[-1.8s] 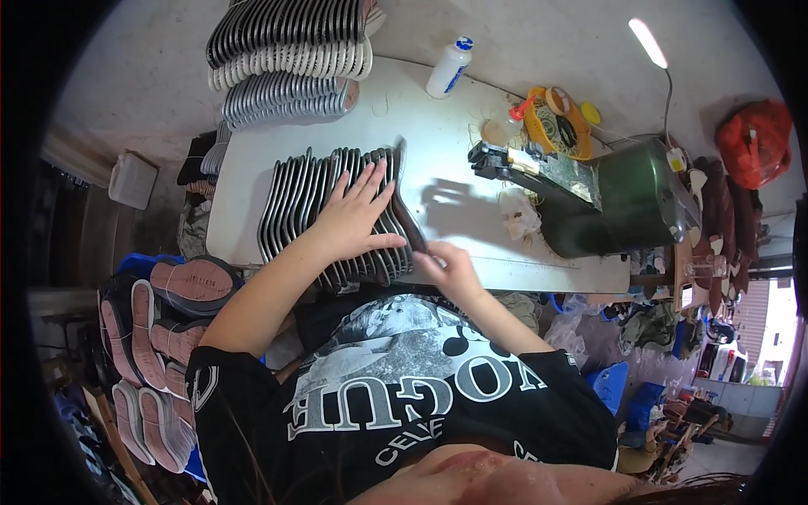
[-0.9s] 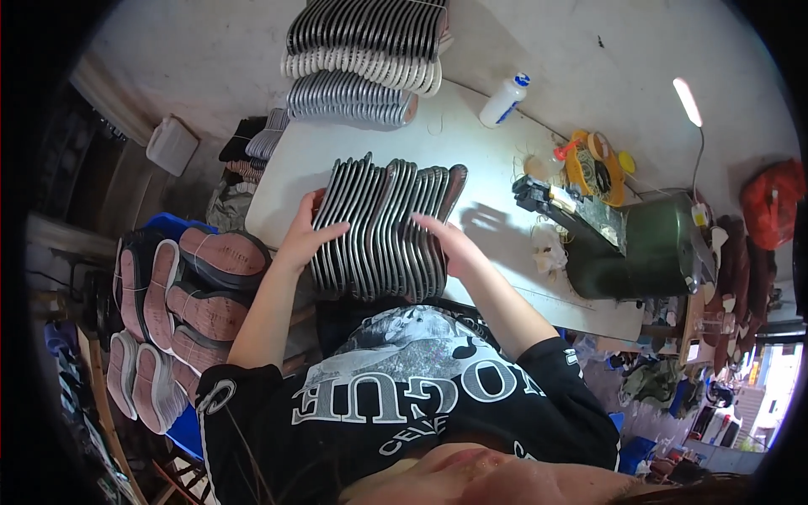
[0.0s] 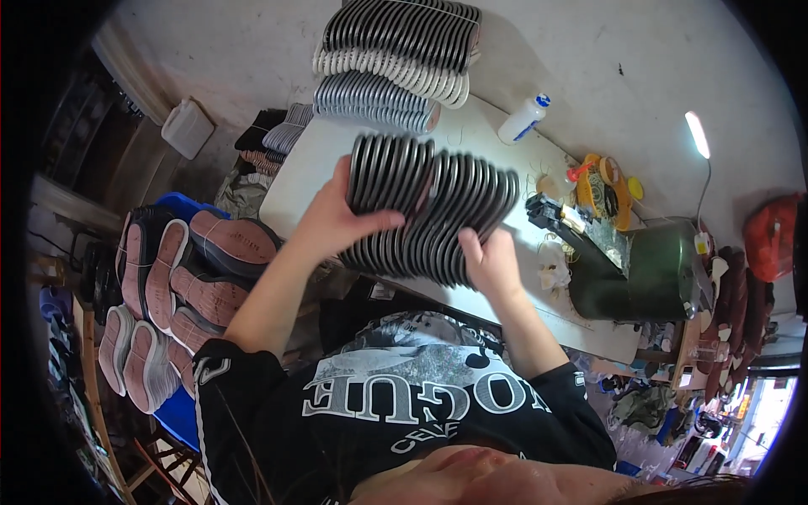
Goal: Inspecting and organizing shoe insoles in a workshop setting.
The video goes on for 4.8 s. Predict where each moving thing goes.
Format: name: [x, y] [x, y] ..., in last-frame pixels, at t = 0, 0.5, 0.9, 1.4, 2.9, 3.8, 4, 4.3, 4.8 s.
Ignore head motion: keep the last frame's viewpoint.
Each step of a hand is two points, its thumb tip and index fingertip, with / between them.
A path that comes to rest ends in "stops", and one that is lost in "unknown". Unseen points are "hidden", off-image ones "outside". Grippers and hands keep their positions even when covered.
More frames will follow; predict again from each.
stack of dark gray insoles: [423, 212] [408, 236] [412, 244] [422, 264] [405, 268] [386, 270] [386, 270] [385, 227] [394, 233]
thin white elastic band: [454, 136] [454, 136] [454, 136] [454, 139] [435, 195] [403, 265] [399, 265] [386, 212] [399, 224]
left hand: [399, 219]/[372, 164] [392, 221]/[353, 210] [421, 215]/[394, 186] [445, 252]/[421, 215] [404, 196]/[393, 195] [346, 216]/[330, 228] [346, 215]/[331, 225] [326, 192]/[321, 196] [342, 206]/[334, 207]
right hand: [452, 233]/[460, 221] [458, 235]/[454, 252] [437, 267]/[424, 277] [445, 141]/[449, 136] [430, 243]/[443, 219] [455, 326]/[469, 322] [442, 309]/[448, 299] [432, 227]/[444, 212] [435, 265]/[442, 260]

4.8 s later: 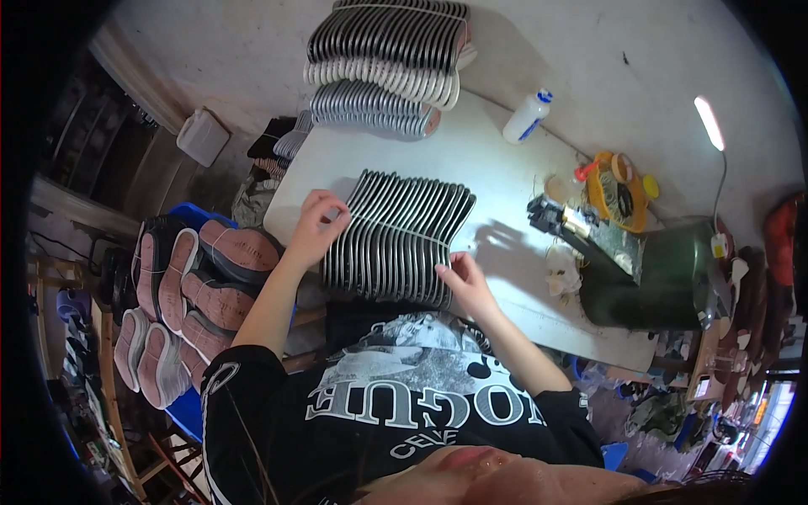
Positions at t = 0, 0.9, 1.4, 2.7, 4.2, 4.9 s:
stack of dark gray insoles: [398, 237] [394, 235] [396, 240] [389, 15] stops
stack of cream white insoles: hidden hidden hidden hidden [230, 376] [203, 408]
thin white elastic band: hidden hidden hidden hidden [212, 374] [227, 406]
left hand: [345, 211]/[339, 211] [354, 207]/[341, 221] [353, 238]/[349, 226] [221, 206]/[234, 188] [201, 398]/[213, 389] [180, 454]/[190, 430]
right hand: [439, 269]/[447, 265] [442, 244]/[452, 242] [429, 289]/[443, 257] [396, 301]/[379, 249] [300, 337]/[290, 321] [259, 391]/[237, 350]

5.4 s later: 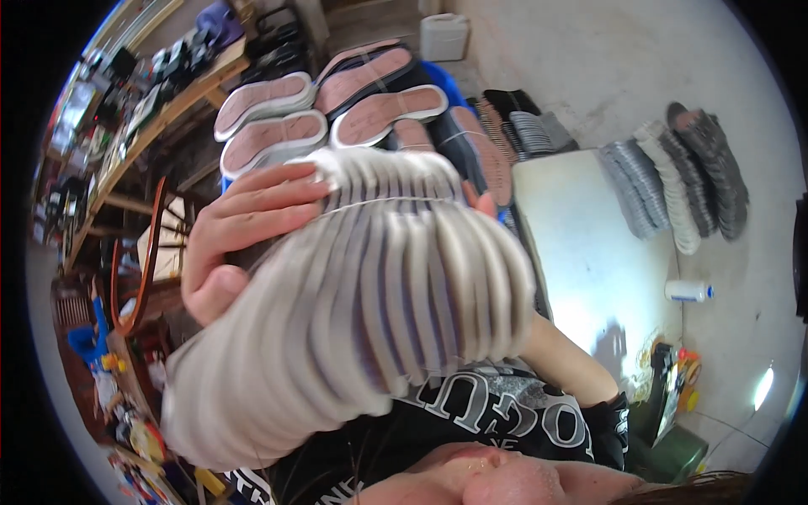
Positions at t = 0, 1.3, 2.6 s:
stack of cream white insoles: [360, 290] [582, 285] [581, 294]
thin white elastic band: [379, 201] [591, 282] [632, 269]
left hand: [238, 283]/[311, 213] [554, 285]/[556, 229] [576, 259]/[591, 208]
right hand: [439, 323]/[458, 201] [615, 280]/[630, 283] [630, 267]/[634, 267]

